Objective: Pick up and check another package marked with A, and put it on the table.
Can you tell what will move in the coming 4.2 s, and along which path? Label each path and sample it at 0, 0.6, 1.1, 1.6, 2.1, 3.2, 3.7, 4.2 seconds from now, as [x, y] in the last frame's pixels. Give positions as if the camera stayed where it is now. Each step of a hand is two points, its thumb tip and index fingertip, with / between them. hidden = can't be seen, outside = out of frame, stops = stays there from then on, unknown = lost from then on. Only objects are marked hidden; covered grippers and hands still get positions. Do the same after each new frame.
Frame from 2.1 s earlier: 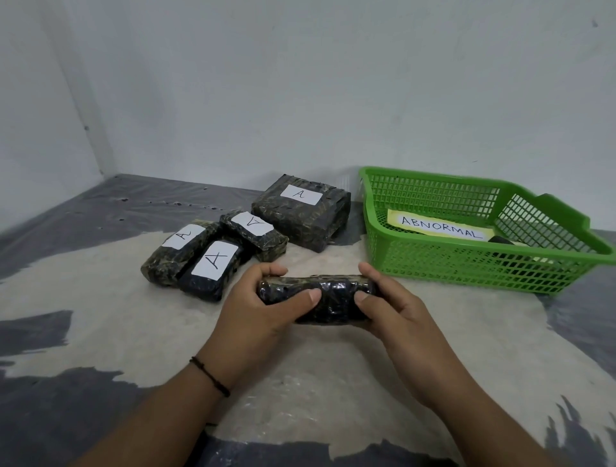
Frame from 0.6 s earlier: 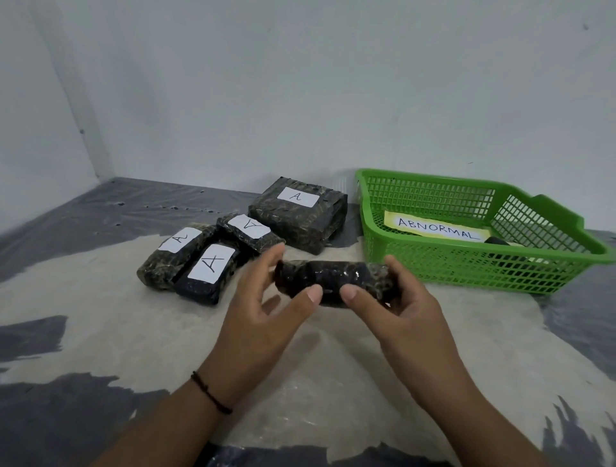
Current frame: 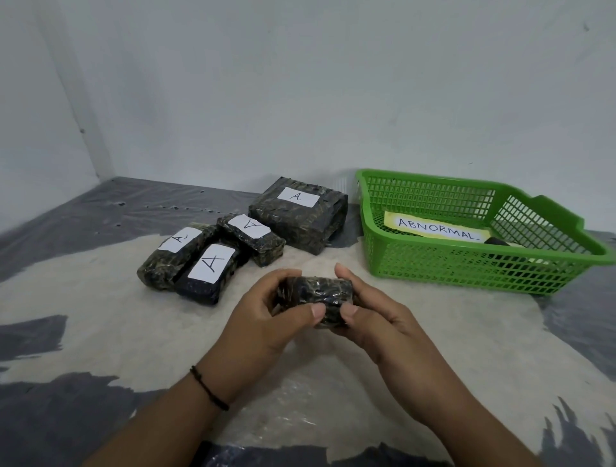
left hand: [320, 316]/[313, 280] [319, 316]/[312, 282] [321, 320]/[310, 271] [352, 345]/[288, 235] [300, 290]/[296, 267] [298, 285]/[294, 279] [324, 287]/[297, 271] [301, 297]/[289, 258]
right hand: [325, 317]/[325, 268] [343, 299]/[325, 280] [324, 311]/[331, 261] [328, 297]/[323, 282] [342, 305]/[358, 265] [362, 286]/[357, 256] [345, 296]/[354, 270] [342, 314]/[354, 273]

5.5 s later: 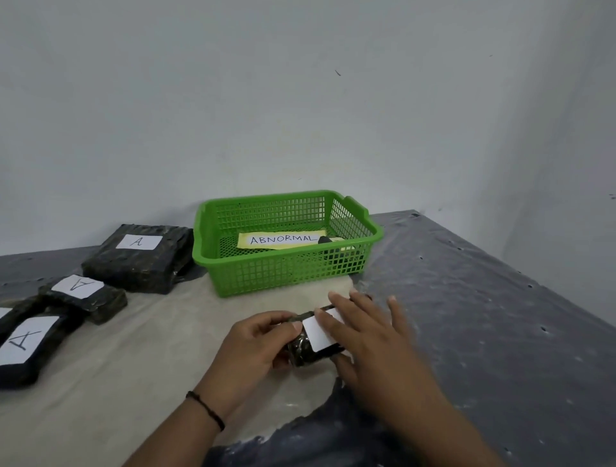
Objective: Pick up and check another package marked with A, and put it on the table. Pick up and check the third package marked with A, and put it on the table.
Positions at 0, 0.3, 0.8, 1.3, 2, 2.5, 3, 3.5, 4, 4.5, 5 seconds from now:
glossy dark taped package labeled A: [325, 333] [337, 296] [334, 287] stops
flat black package labeled A: [27, 347] [27, 347] [27, 347] [27, 347] [23, 338] [125, 333] [117, 346] [116, 346] [122, 341] [120, 339] [117, 338]
left hand: [300, 326]/[304, 320] [252, 318]/[253, 313] [242, 321]/[248, 318] [81, 299]/[85, 300] [24, 361]/[14, 330] [117, 359]/[92, 300] [92, 340]/[98, 334] [102, 348]/[98, 331] [95, 344]/[104, 333] [84, 354]/[101, 327] [83, 358]/[99, 326]
right hand: [332, 370]/[317, 316] [341, 302]/[331, 266] [343, 290]/[327, 258] [178, 321]/[179, 302] [123, 339]/[132, 325] [142, 319]/[137, 309] [141, 328]/[131, 321] [119, 336]/[127, 326] [130, 325]/[127, 327] [143, 327]/[124, 324] [130, 340]/[115, 325]

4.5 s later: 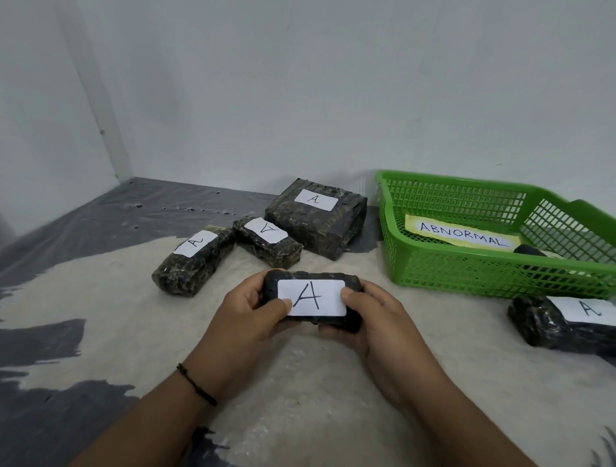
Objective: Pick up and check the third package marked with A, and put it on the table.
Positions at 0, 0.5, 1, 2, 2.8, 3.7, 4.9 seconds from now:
left hand: [288, 303]/[296, 279] [289, 308]/[298, 278] [297, 310]/[299, 281] [291, 287]/[300, 288] [299, 298]/[293, 287] [301, 289]/[290, 277] [306, 308]/[296, 279]
right hand: [339, 294]/[323, 285] [327, 305]/[318, 284] [314, 309]/[321, 280] [322, 295]/[329, 265] [329, 295]/[324, 279] [333, 291]/[334, 264] [324, 306]/[342, 277]

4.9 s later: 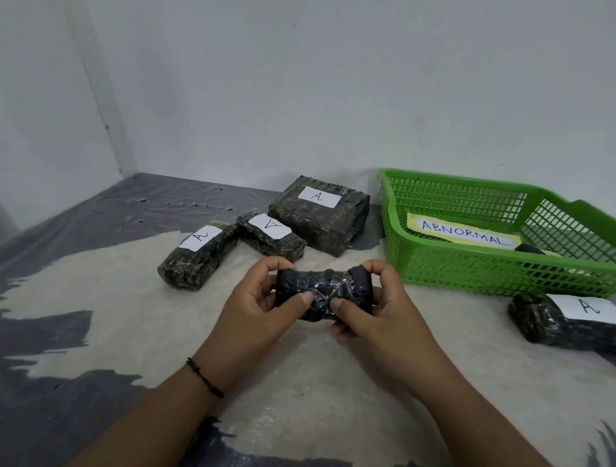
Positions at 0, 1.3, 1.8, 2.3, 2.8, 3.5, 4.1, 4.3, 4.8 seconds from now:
flat black package labeled A: [324, 293] [317, 298] [327, 288] [321, 282] [317, 288] [318, 294] [322, 284] [315, 280] [312, 289]
left hand: [312, 302]/[301, 273] [312, 302]/[292, 279] [316, 302]/[296, 259] [300, 288]/[295, 266] [296, 291]/[303, 276] [298, 292]/[304, 279] [301, 288]/[295, 263] [299, 282]/[297, 268] [321, 297]/[314, 265]
right hand: [329, 301]/[347, 272] [323, 298]/[343, 280] [341, 282]/[336, 277] [342, 284]/[344, 262] [341, 285]/[337, 260] [329, 291]/[338, 288] [337, 290]/[351, 255] [317, 293]/[345, 245] [326, 297]/[329, 257]

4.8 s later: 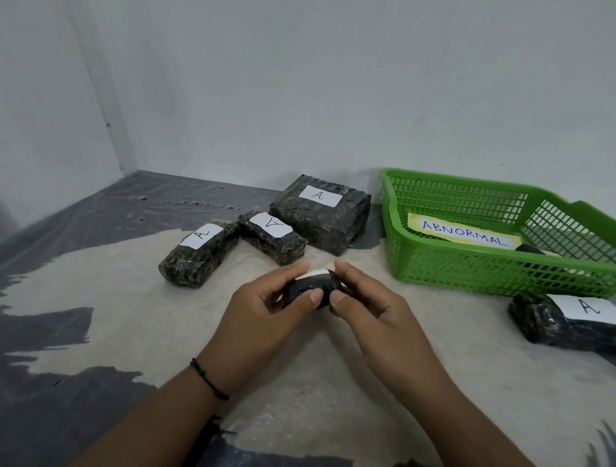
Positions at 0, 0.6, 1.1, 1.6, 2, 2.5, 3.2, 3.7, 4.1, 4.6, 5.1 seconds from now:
flat black package labeled A: [314, 287] [317, 290] [322, 289] [317, 282] [307, 278] [322, 281] [313, 290] [315, 290] [314, 279] [335, 296] [584, 380]
left hand: [322, 295]/[316, 263] [312, 299]/[315, 265] [310, 301]/[316, 266] [311, 300]/[314, 263] [313, 295]/[294, 244] [311, 288]/[323, 264] [300, 286]/[313, 269] [308, 289]/[313, 273] [295, 268]/[312, 265] [305, 286]/[309, 280] [429, 349]/[424, 333]
right hand: [328, 295]/[331, 256] [328, 293]/[325, 272] [330, 290]/[328, 275] [327, 299]/[326, 273] [325, 298]/[347, 244] [328, 299]/[329, 261] [333, 292]/[324, 270] [324, 296]/[324, 265] [315, 312]/[333, 250] [345, 327]/[354, 271] [588, 400]/[607, 336]

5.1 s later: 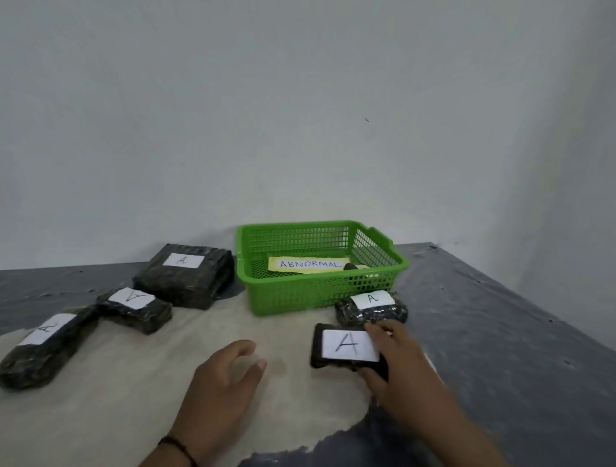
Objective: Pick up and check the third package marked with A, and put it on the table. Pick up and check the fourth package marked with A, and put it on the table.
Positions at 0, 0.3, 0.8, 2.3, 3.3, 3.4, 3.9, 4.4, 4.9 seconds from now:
flat black package labeled A: [349, 348] [387, 340] [372, 339] [342, 343] stops
long olive-black taped package labeled A: [48, 345] [48, 345] [48, 345] [169, 338] [171, 351] [173, 351] [171, 352] [181, 348] [175, 341]
left hand: [263, 364]/[260, 352] [258, 371]/[256, 357] [240, 358]/[247, 353] [139, 368]/[137, 311] [123, 346]/[136, 336] [128, 346]/[133, 335] [142, 348]/[136, 334] [144, 354]/[147, 328] [128, 355]/[141, 329]
right hand: [354, 360]/[362, 315] [401, 349]/[393, 318] [364, 345]/[363, 317] [186, 321]/[214, 291] [195, 328]/[185, 319] [194, 330]/[185, 321] [174, 340]/[185, 327] [170, 341]/[201, 313] [181, 332]/[205, 299]

